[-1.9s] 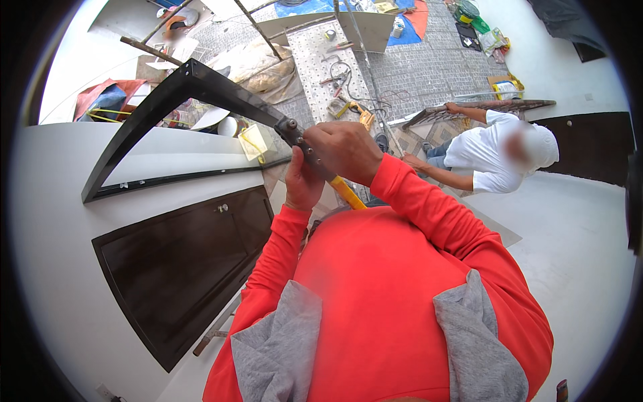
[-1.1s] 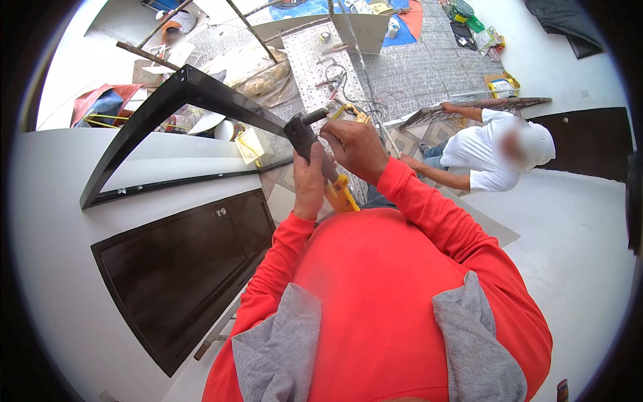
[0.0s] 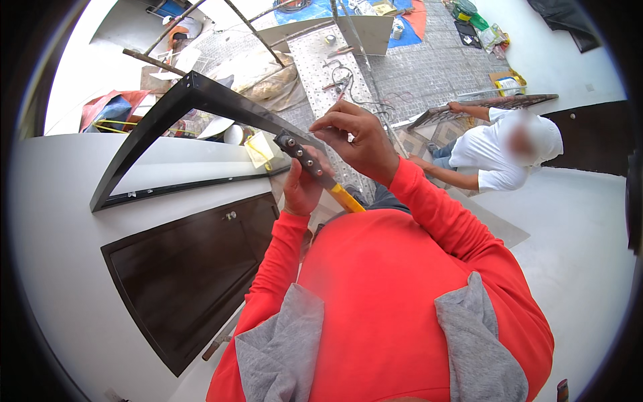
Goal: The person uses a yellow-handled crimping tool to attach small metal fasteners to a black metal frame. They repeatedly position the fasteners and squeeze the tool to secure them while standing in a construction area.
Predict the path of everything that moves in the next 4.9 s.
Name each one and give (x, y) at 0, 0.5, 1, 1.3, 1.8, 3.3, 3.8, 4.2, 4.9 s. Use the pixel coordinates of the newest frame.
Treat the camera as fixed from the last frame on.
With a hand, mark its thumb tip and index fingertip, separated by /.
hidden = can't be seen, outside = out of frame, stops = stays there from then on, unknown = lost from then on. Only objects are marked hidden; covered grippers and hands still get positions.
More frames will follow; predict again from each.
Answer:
yellow-handled hand riveter: (318, 171) (318, 163) (347, 149) (365, 141) (366, 146) (346, 131) (344, 130) (341, 132) (343, 147)
left hand: (291, 158)/(314, 154) (284, 145)/(311, 145) (326, 122)/(348, 129) (352, 109)/(369, 121) (355, 117)/(370, 127) (294, 114)/(336, 114) (294, 109)/(334, 116) (299, 102)/(339, 118) (302, 110)/(338, 126)
right hand: (318, 136)/(315, 129) (349, 144)/(340, 142) (366, 176)/(358, 163) (381, 171)/(371, 157) (376, 184)/(373, 167) (369, 193)/(386, 169) (367, 192)/(381, 167) (360, 194)/(375, 172) (357, 114)/(345, 106)

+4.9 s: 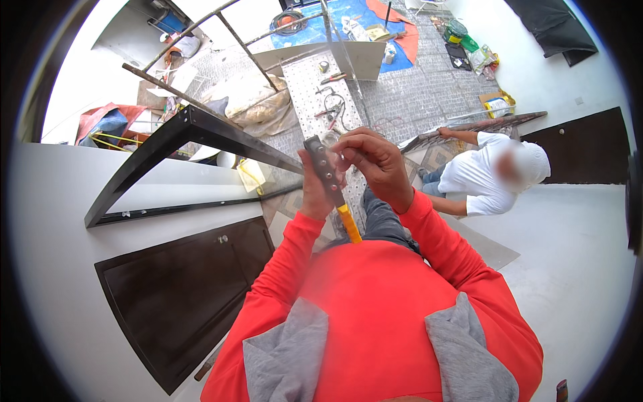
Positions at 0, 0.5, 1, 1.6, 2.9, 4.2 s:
yellow-handled hand riveter: (333, 186) (332, 188) (336, 188) (334, 180) (323, 175) (294, 191)
left hand: (294, 149)/(328, 165) (298, 153)/(332, 165) (302, 150)/(335, 163) (297, 148)/(330, 162) (283, 156)/(316, 154) (280, 162)/(289, 163)
right hand: (346, 158)/(335, 150) (338, 155)/(330, 147) (341, 158)/(332, 150) (339, 175)/(340, 146) (340, 193)/(339, 172) (358, 160)/(356, 158)

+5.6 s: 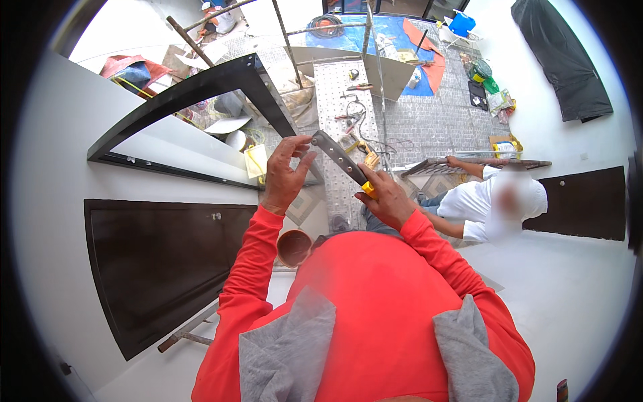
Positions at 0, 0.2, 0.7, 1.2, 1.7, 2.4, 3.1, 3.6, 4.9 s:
yellow-handled hand riveter: (347, 164) (350, 160) (353, 159) (358, 158) (357, 157) (357, 157) (359, 157) (363, 158) (371, 170)
small metal rivet: (309, 141) (306, 150) (308, 150) (310, 150) (312, 149) (314, 149) (317, 149) (321, 150) hidden
left hand: (314, 154)/(308, 138) (312, 155)/(306, 143) (312, 153)/(304, 151) (314, 151)/(309, 153) (316, 149)/(312, 154) (317, 152)/(309, 153) (320, 151)/(313, 152) (324, 152)/(316, 151) (290, 250)/(288, 243)
right hand: (357, 198)/(361, 164) (360, 194)/(368, 161) (361, 193)/(375, 166) (364, 191)/(379, 167) (364, 190)/(379, 166) (365, 190)/(379, 168) (366, 191)/(381, 169) (370, 192)/(385, 169) (378, 205)/(391, 182)

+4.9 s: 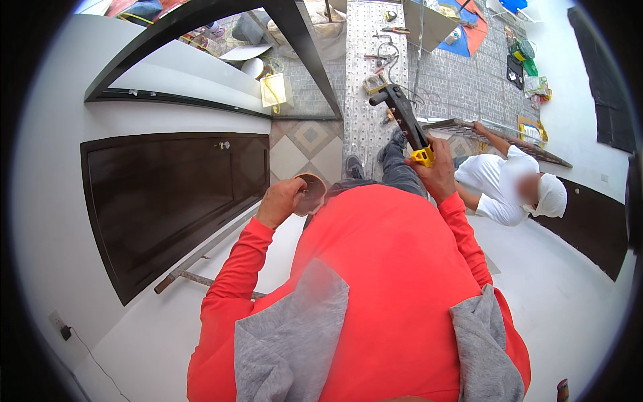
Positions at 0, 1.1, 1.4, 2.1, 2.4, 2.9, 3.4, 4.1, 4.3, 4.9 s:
yellow-handled hand riveter: (407, 121) (379, 114) (382, 112) (375, 115) (370, 115) (371, 112) (368, 118) (350, 113) (354, 115) (461, 136)
left hand: (303, 194)/(302, 186) (367, 122)/(376, 99) (359, 110)/(360, 84) (364, 89)/(370, 83) (363, 86)/(369, 80) (357, 76)/(368, 70) (347, 95)/(367, 79) (309, 82)/(331, 67) (314, 81)/(338, 66) (470, 120)/(473, 102)
right hand: (408, 161)/(426, 139) (412, 146)/(417, 135) (414, 152)/(422, 136) (394, 154)/(393, 141) (386, 151)/(385, 134) (381, 148)/(378, 134) (377, 152)/(379, 138) (361, 169)/(367, 124) (366, 170)/(368, 126) (455, 175)/(450, 144)

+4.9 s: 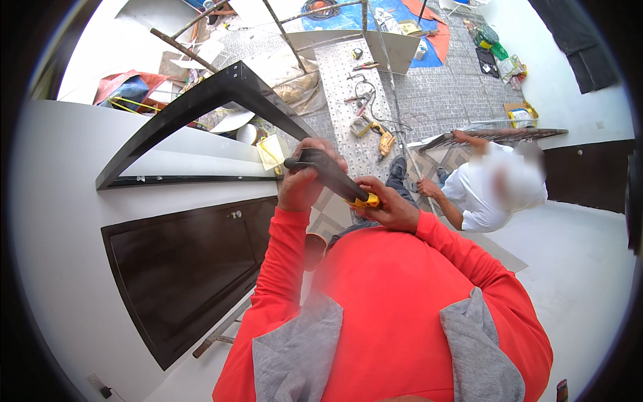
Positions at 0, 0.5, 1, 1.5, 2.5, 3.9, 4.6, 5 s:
yellow-handled hand riveter: (337, 180) (373, 189) (380, 209) (392, 213) (361, 231) (353, 218) (359, 205) (371, 179)
left hand: (309, 172)/(321, 149) (386, 201)/(379, 177) (394, 221)/(393, 201) (406, 222)/(404, 203) (375, 232)/(376, 215) (366, 219)/(366, 196) (377, 201)/(372, 182) (391, 157)/(380, 138)
right hand: (358, 213)/(351, 185) (379, 209)/(372, 192) (371, 225)/(362, 202) (377, 223)/(364, 208) (351, 238)/(346, 236) (363, 227)/(353, 219) (352, 223)/(350, 213) (355, 210)/(354, 185)

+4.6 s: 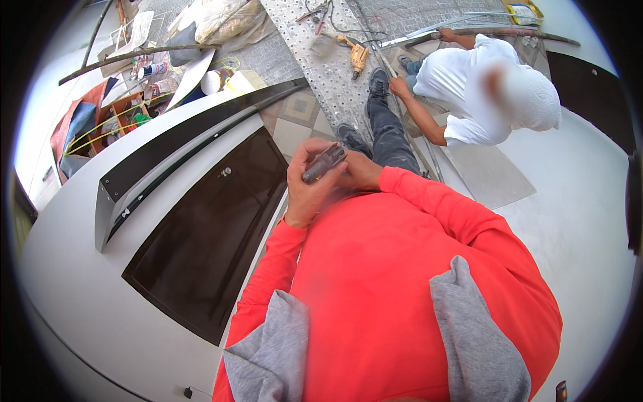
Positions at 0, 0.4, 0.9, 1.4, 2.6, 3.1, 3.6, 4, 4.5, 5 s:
yellow-handled hand riveter: (327, 165) (331, 133) (340, 134) (340, 130) (343, 168) (340, 172) (338, 176) (337, 175) (341, 174) (343, 172)
left hand: (341, 165)/(329, 146) (344, 111)/(324, 90) (335, 110)/(307, 87) (344, 134)/(326, 123) (342, 168)/(338, 152) (341, 178)/(342, 165) (340, 180)/(341, 164) (338, 181)/(340, 161) (340, 180)/(337, 160) (342, 178)/(339, 160)
right hand: (327, 179)/(323, 166) (325, 168)/(318, 135) (332, 151)/(328, 128) (341, 162)/(330, 122) (354, 166)/(351, 156) (354, 155)/(344, 148) (353, 153)/(345, 149) (350, 155)/(343, 151) (355, 155)/(345, 150) (358, 156)/(343, 146)

